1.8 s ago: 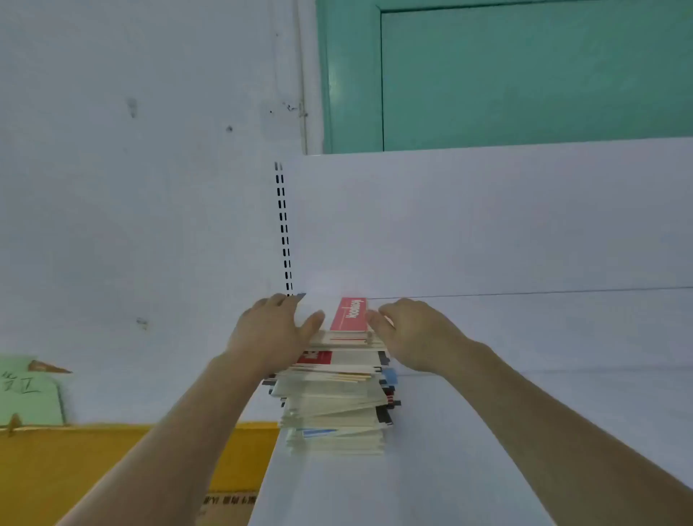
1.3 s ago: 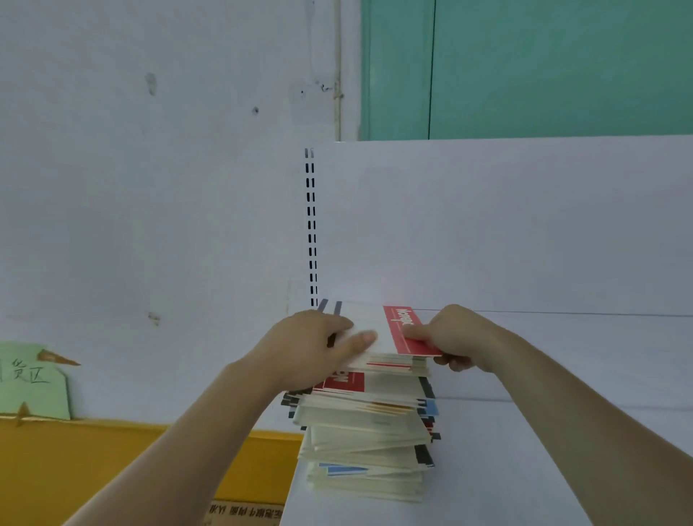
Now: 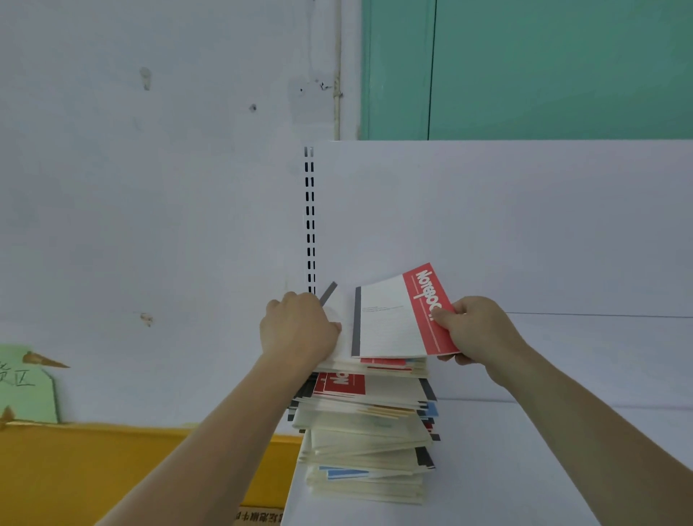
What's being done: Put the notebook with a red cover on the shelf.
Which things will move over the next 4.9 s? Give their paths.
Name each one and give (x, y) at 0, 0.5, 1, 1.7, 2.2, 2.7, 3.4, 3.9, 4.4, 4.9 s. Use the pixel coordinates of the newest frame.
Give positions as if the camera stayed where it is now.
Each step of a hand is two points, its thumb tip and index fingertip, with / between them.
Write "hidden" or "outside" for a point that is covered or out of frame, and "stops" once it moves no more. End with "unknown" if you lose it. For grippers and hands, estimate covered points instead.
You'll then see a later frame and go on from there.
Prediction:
red and white notebooks: (392, 314) (406, 247) (460, 280) outside outside outside outside outside outside outside
left hand: (334, 315)/(313, 316) (323, 252)/(328, 241) (428, 271)/(424, 264) outside outside outside outside outside outside outside
right hand: (432, 305)/(437, 320) (472, 251)/(462, 263) (503, 282)/(494, 293) outside outside outside outside outside outside outside

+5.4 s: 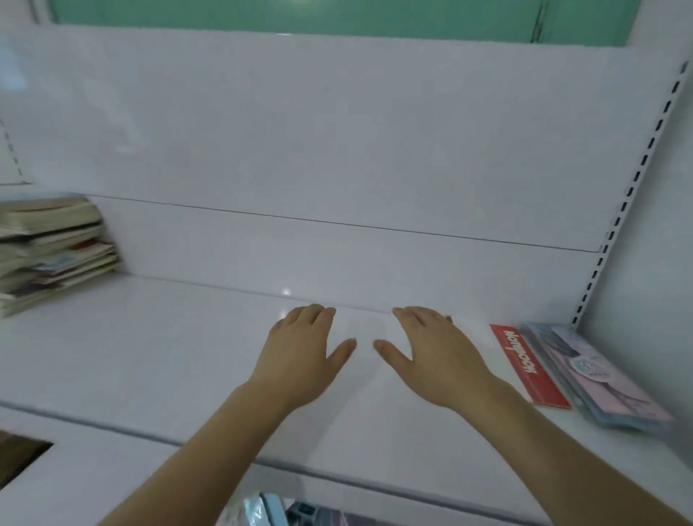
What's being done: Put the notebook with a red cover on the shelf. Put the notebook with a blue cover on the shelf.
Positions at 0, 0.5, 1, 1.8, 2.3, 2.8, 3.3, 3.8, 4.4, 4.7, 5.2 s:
blue and white notebooks: (33, 193) (33, 193) (33, 193) (50, 211) (26, 189) outside outside (29, 184) (75, 198) (127, 251) (284, 309)
left hand: (353, 336)/(331, 304) (22, 340)/(17, 294) outside outside outside outside outside outside outside outside (116, 300)/(148, 266)
right hand: (378, 336)/(396, 302) (56, 334)/(120, 291) outside/(5, 230) outside outside outside outside outside outside outside/(10, 208) (140, 361)/(175, 297)

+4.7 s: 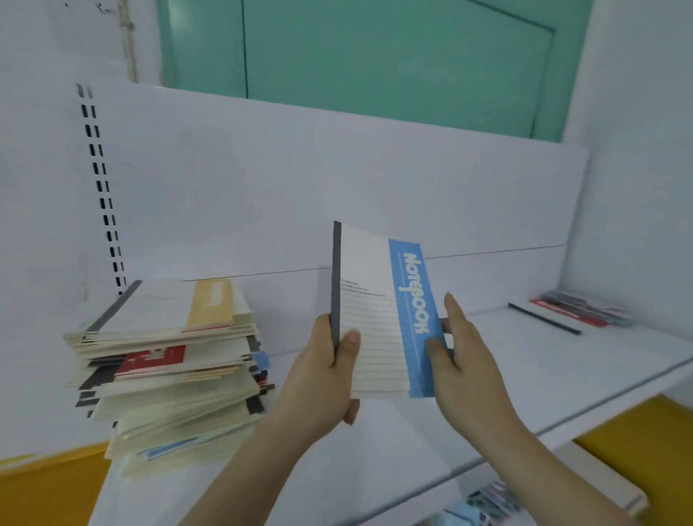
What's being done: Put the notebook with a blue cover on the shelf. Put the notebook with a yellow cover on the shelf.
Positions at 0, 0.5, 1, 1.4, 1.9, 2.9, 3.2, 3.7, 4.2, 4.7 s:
blue and white notebooks: (386, 314) (563, 318) (553, 328) (533, 329) (526, 328) (525, 327) (526, 327) (520, 323) stops
left hand: (351, 324)/(353, 328) (540, 332)/(515, 306) (580, 373)/(539, 340) (555, 352)/(534, 335) (544, 345)/(509, 326) (543, 342)/(514, 331) (547, 336)/(515, 325) (538, 334)/(499, 319) (490, 407)/(422, 375) (265, 387)/(220, 371)
right hand: (433, 331)/(446, 288) (607, 353)/(608, 308) (586, 346)/(574, 319) (564, 350)/(545, 325) (565, 340)/(535, 324) (562, 335)/(566, 335) (571, 329)/(547, 326) (570, 326)/(530, 312) (535, 406)/(470, 364) (317, 370)/(299, 347)

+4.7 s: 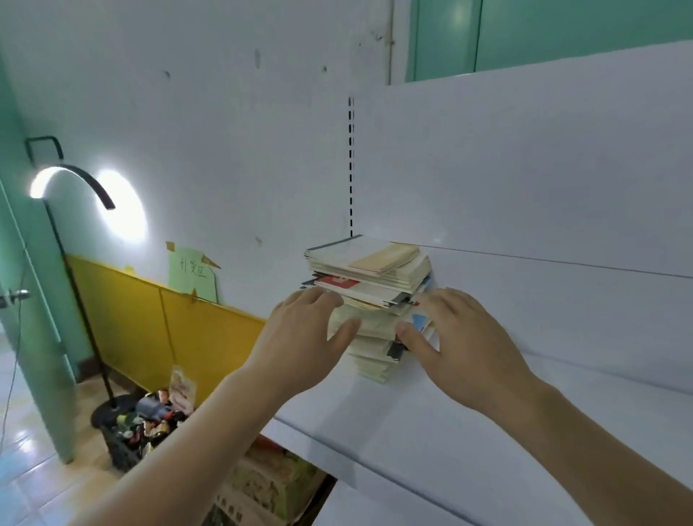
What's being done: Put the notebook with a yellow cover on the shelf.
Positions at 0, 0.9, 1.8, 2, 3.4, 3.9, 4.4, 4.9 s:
yellow and white notebooks: (363, 254) (376, 255) (320, 219) (317, 222) (501, 307) outside outside outside
left hand: (359, 315)/(345, 295) (324, 235)/(333, 245) (275, 218)/(279, 202) (274, 221)/(278, 203) (424, 267)/(430, 281) outside/(688, 357) outside outside
right hand: (400, 321)/(414, 306) (378, 284)/(372, 260) (358, 261)/(360, 256) (406, 261)/(398, 247) (459, 315)/(513, 279) outside outside outside

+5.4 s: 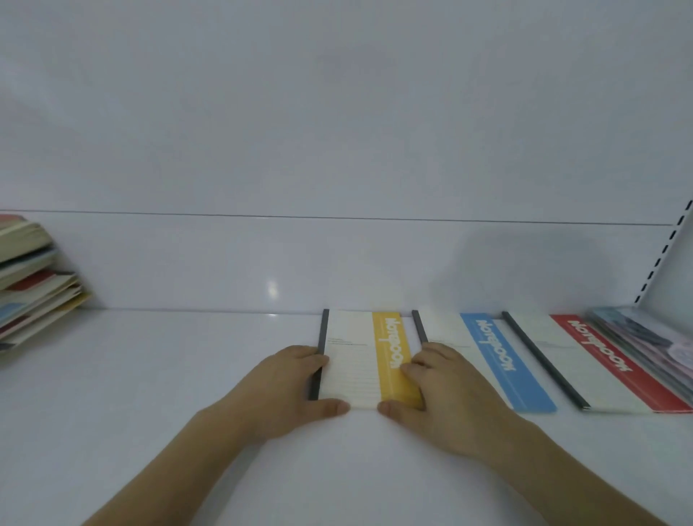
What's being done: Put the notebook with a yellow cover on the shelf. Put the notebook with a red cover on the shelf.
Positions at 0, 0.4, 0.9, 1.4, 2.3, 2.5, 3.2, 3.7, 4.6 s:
yellow and white notebooks: (366, 359) (367, 357) (366, 356) (352, 346) stops
red and white notebooks: (9, 218) (9, 218) (9, 218) (9, 218) (9, 218) (9, 218) outside outside outside
left hand: (350, 401)/(333, 353) (345, 400)/(328, 367) (336, 398)/(319, 381) (261, 368)/(257, 334) outside outside outside outside outside
right hand: (378, 401)/(401, 383) (381, 399)/(396, 371) (378, 398)/(395, 378) (292, 408)/(323, 342) outside outside outside outside outside

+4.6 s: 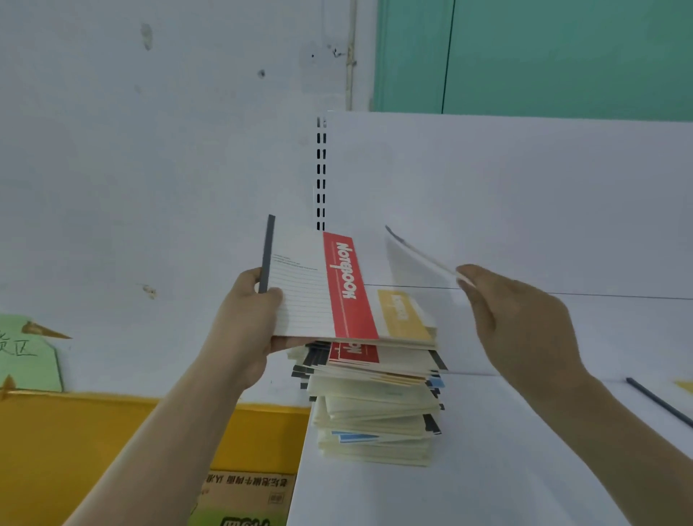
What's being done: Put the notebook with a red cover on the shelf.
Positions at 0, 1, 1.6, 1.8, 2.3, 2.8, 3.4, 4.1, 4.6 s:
red and white notebooks: (316, 282) (533, 341) outside outside outside outside outside outside outside
left hand: (280, 290)/(278, 267) (481, 335)/(500, 320) outside outside outside outside outside outside outside
right hand: (472, 279)/(467, 268) (591, 375)/(593, 343) outside outside outside outside outside outside outside

